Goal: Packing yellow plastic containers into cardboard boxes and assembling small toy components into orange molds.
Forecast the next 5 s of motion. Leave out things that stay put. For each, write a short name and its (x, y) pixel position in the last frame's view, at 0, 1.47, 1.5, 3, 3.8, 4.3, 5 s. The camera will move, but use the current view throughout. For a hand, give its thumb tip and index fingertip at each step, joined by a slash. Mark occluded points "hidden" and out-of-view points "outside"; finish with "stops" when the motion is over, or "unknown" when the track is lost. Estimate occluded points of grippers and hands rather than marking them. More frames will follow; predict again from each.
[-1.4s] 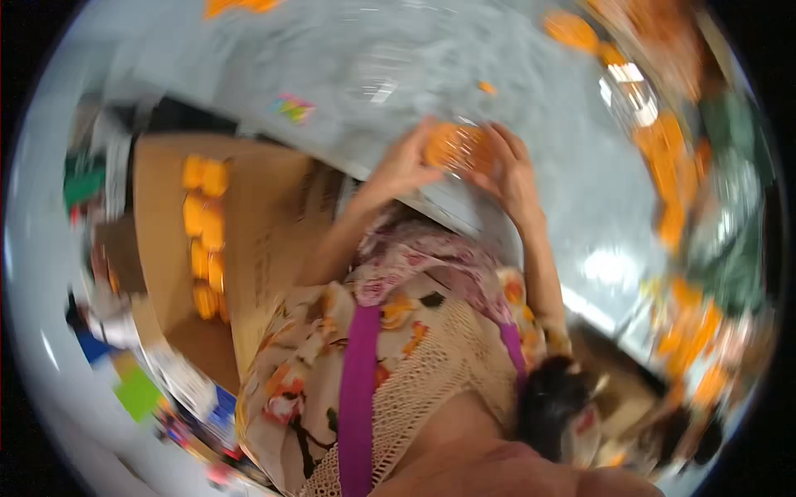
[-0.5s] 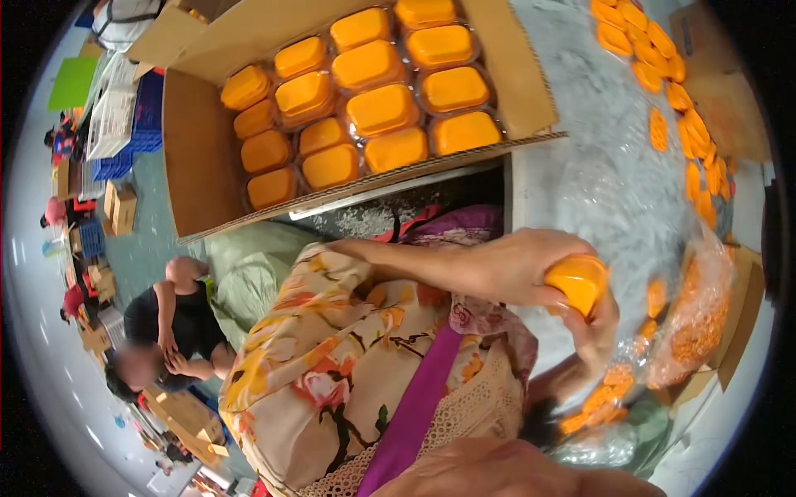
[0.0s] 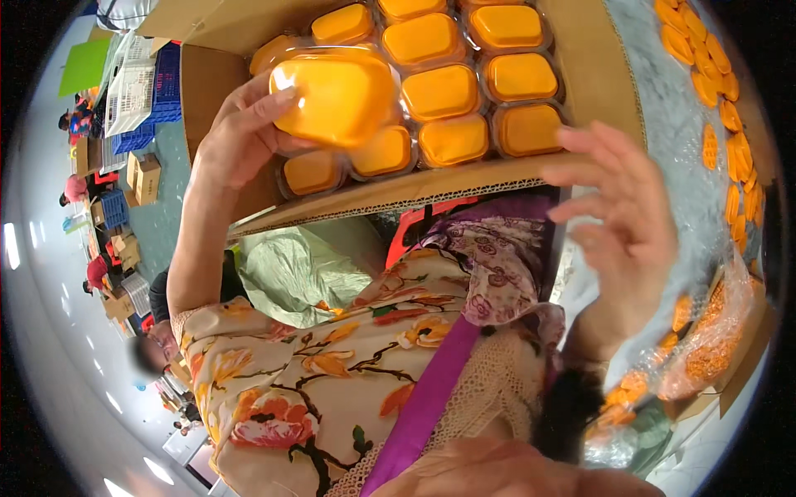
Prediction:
orange toy tray: (333, 97) (349, 114) (349, 114) (296, 133) hidden hidden hidden
left hand: (285, 92)/(316, 78) (327, 116)/(332, 112) (328, 116)/(334, 111) (317, 159)/(314, 149) (219, 313)/(220, 302) (444, 114)/(428, 84) (542, 89)/(519, 40)
right hand: (577, 226)/(585, 125) (591, 224)/(597, 180) (591, 224)/(597, 181) (520, 203)/(516, 171) (474, 58)/(491, 52) (520, 158)/(523, 148) (566, 183)/(575, 161)

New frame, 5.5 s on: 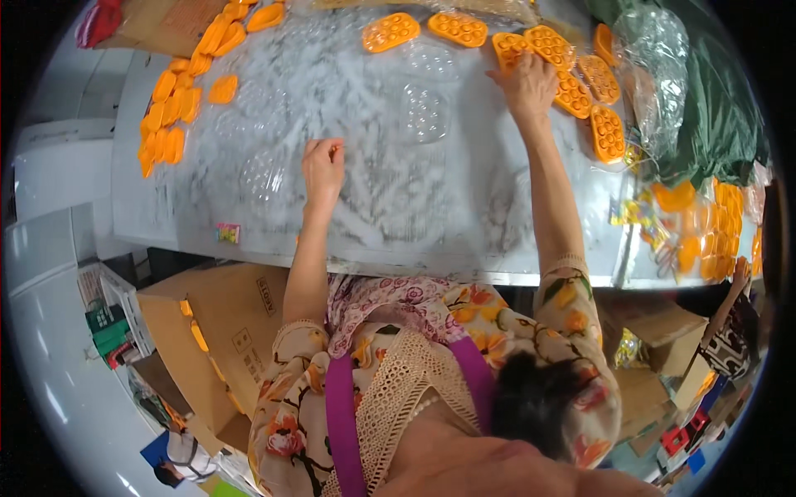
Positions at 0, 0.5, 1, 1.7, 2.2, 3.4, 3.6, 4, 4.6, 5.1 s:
orange toy tray: (514, 52) (631, 62) (535, 118) (464, 113) (464, 113) (464, 113) (464, 113) (435, 92) (314, 109) (154, 358)
small orange toy piece: (332, 149) (344, 68) (365, 117) (423, 108) hidden hidden hidden hidden hidden hidden
clear plastic blister lid: hidden hidden (637, 202) (637, 202) (568, 138) (456, 137) (446, 131) (434, 91) hidden hidden
left hand: (343, 148)/(339, 141) (340, 70)/(342, 61) (366, 123)/(362, 111) (404, 112)/(410, 98) (432, 125)/(441, 117) (444, 71)/(452, 92) (419, 54)/(448, 82) (402, 88)/(401, 78) (284, 167)/(215, 145) (174, 357)/(173, 340)
right hand: (495, 67)/(525, 55) (624, 75)/(650, 64) (543, 137)/(561, 101) (554, 156)/(579, 135) (549, 153)/(580, 130) (480, 150)/(456, 89) (453, 154)/(455, 85) (436, 122)/(458, 70) (391, 108)/(371, 74) (139, 302)/(126, 268)

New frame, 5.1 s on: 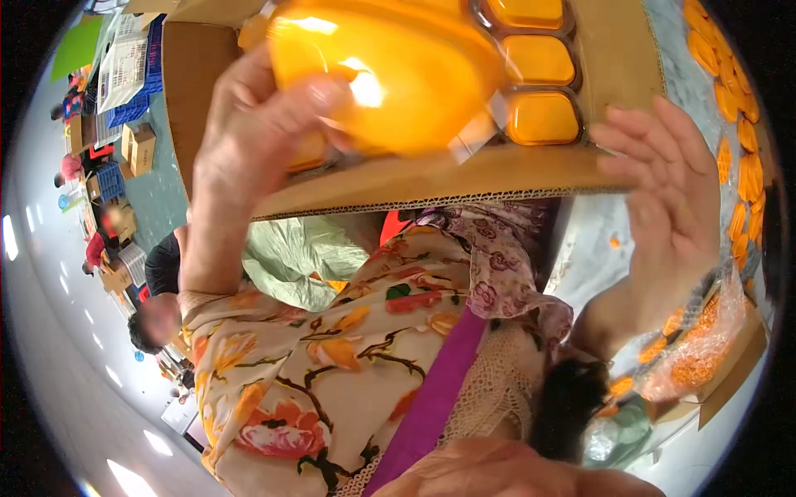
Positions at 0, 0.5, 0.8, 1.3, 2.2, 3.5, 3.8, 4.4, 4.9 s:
orange toy tray: (386, 75) (349, 117) (374, 139) (381, 141) hidden hidden hidden hidden hidden
orange toy tray: (678, 310) (678, 310) (678, 310) (678, 310) (678, 310) (684, 296) (669, 287) (632, 271) (637, 277)
clear plastic blister lid: hidden hidden hidden hidden (654, 319) (589, 348) (590, 347) (588, 342) (616, 324)
left hand: (336, 90)/(352, 54) (329, 113)/(335, 103) (367, 124)/(380, 117) (367, 148)/(396, 113) (374, 72)/(390, 45) (672, 287)/(694, 288) (653, 274)/(677, 276) (604, 247)/(627, 262) (604, 253)/(644, 264)
right hand: (618, 190)/(635, 101) (592, 162)/(597, 120) (592, 155)/(595, 118) (584, 153)/(586, 121) (602, 368)/(608, 377) (563, 365)/(574, 365) (569, 353)/(600, 351) (567, 352)/(597, 354) (594, 330)/(629, 332)

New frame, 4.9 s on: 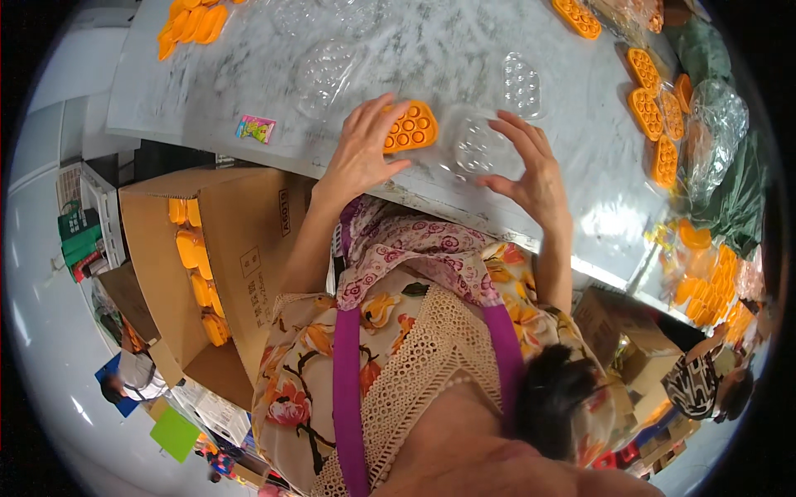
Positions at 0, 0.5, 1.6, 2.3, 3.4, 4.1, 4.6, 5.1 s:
orange toy tray: (405, 127) (394, 137) (218, 293) (219, 288) (266, 276) hidden hidden hidden
orange toy tray: (645, 113) (645, 113) (645, 113) (645, 113) (645, 113) (645, 113) (655, 72) (592, 65)
clear plastic blister lid: (480, 147) (397, 135) hidden hidden hidden hidden hidden hidden
clear plastic blister lid: (521, 84) (521, 84) (521, 84) (521, 84) (521, 84) (521, 84) (521, 84) (526, 23)
left hand: (402, 154)/(408, 105) (381, 140)/(369, 119) (203, 326)/(189, 298) (196, 307)/(202, 289) (268, 282)/(234, 274) (177, 301)/(162, 284) (376, 148)/(369, 116) (526, 60)/(529, 46)
right hand: (486, 180)/(496, 125) (413, 158)/(393, 116) (229, 299)/(213, 266) (176, 306)/(166, 268) (199, 224)/(188, 222) (551, 75)/(555, 59) (648, 87)/(667, 67) (582, 82)/(604, 55)

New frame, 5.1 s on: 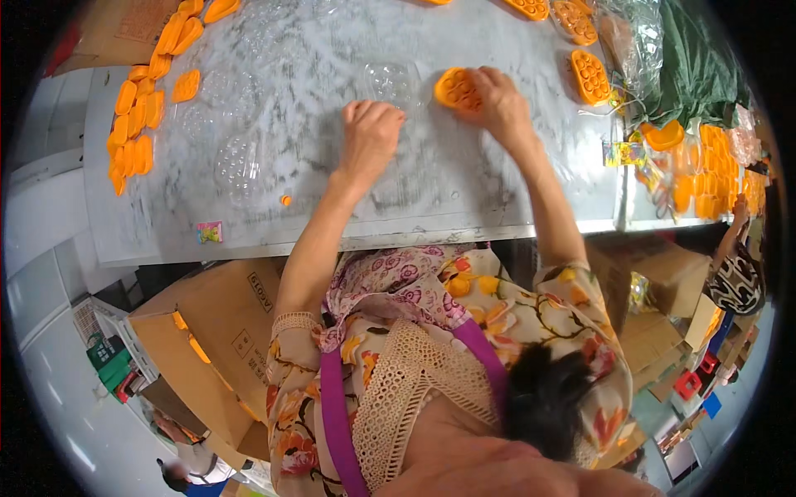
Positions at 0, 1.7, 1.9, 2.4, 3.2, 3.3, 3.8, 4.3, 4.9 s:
orange toy tray: (463, 92) (425, 112) (425, 112) (428, 119) (190, 273) (165, 345) (214, 414) (198, 410) (211, 423)
clear plastic blister lid: (391, 86) (396, 104) (399, 87) (428, 116) hidden hidden hidden hidden hidden
left hand: (402, 125)/(399, 112) (383, 114)/(390, 100) (369, 97)/(368, 97) (384, 112)/(381, 106) (225, 202)/(209, 170) (159, 282)/(162, 256) (207, 426)/(199, 412) (201, 413)/(196, 395) (210, 429)/(206, 415)
right hand: (465, 107)/(474, 69) (403, 116)/(407, 90) (410, 104)/(430, 67) (427, 138)/(441, 95) (227, 181)/(214, 147) (177, 251)/(161, 227) (198, 384)/(182, 379) (204, 393)/(199, 381) (198, 419)/(191, 403)

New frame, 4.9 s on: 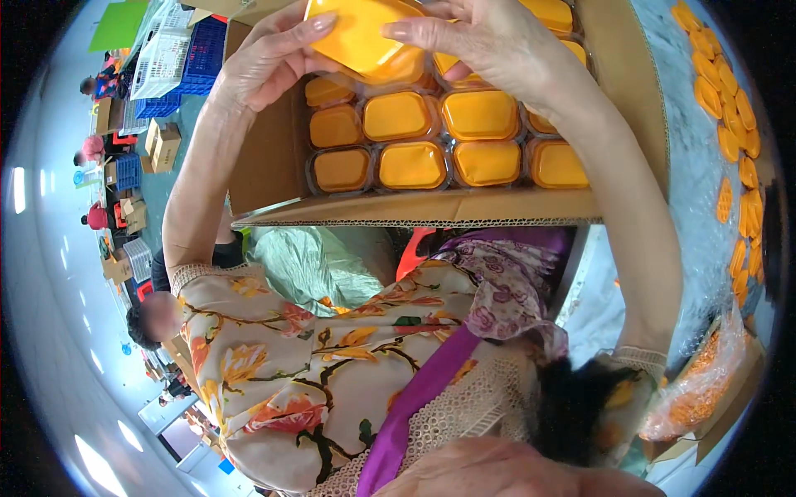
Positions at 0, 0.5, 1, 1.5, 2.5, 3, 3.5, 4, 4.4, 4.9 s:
orange toy tray: (367, 32) (366, 36) (310, 84) (322, 88) hidden hidden hidden hidden hidden hidden
orange toy tray: (573, 467) (573, 467) (573, 467) (573, 467) (573, 467) (569, 444) (620, 358) (625, 380) (610, 337) (612, 338)
clear plastic blister lid: hidden hidden hidden hidden hidden (670, 339) (673, 312) (649, 399) (610, 373) (609, 374)
left hand: (332, 10)/outside (316, 6)/(349, 5) (306, 73)/(313, 52) (306, 84)/(301, 56) (349, 22)/outside (585, 277)/(599, 275) (654, 298)/(661, 303) (640, 376)/(640, 376) (626, 330)/(632, 320) (629, 335)/(626, 321)
right hand: (412, 19)/outside (389, 47)/(400, 35) (482, 90)/(463, 56) (623, 227)/(616, 184) (565, 436)/(563, 443) (557, 431)/(555, 446) (597, 347)/(621, 364) (629, 386)/(646, 394) (597, 365)/(609, 375) (602, 367)/(607, 369)

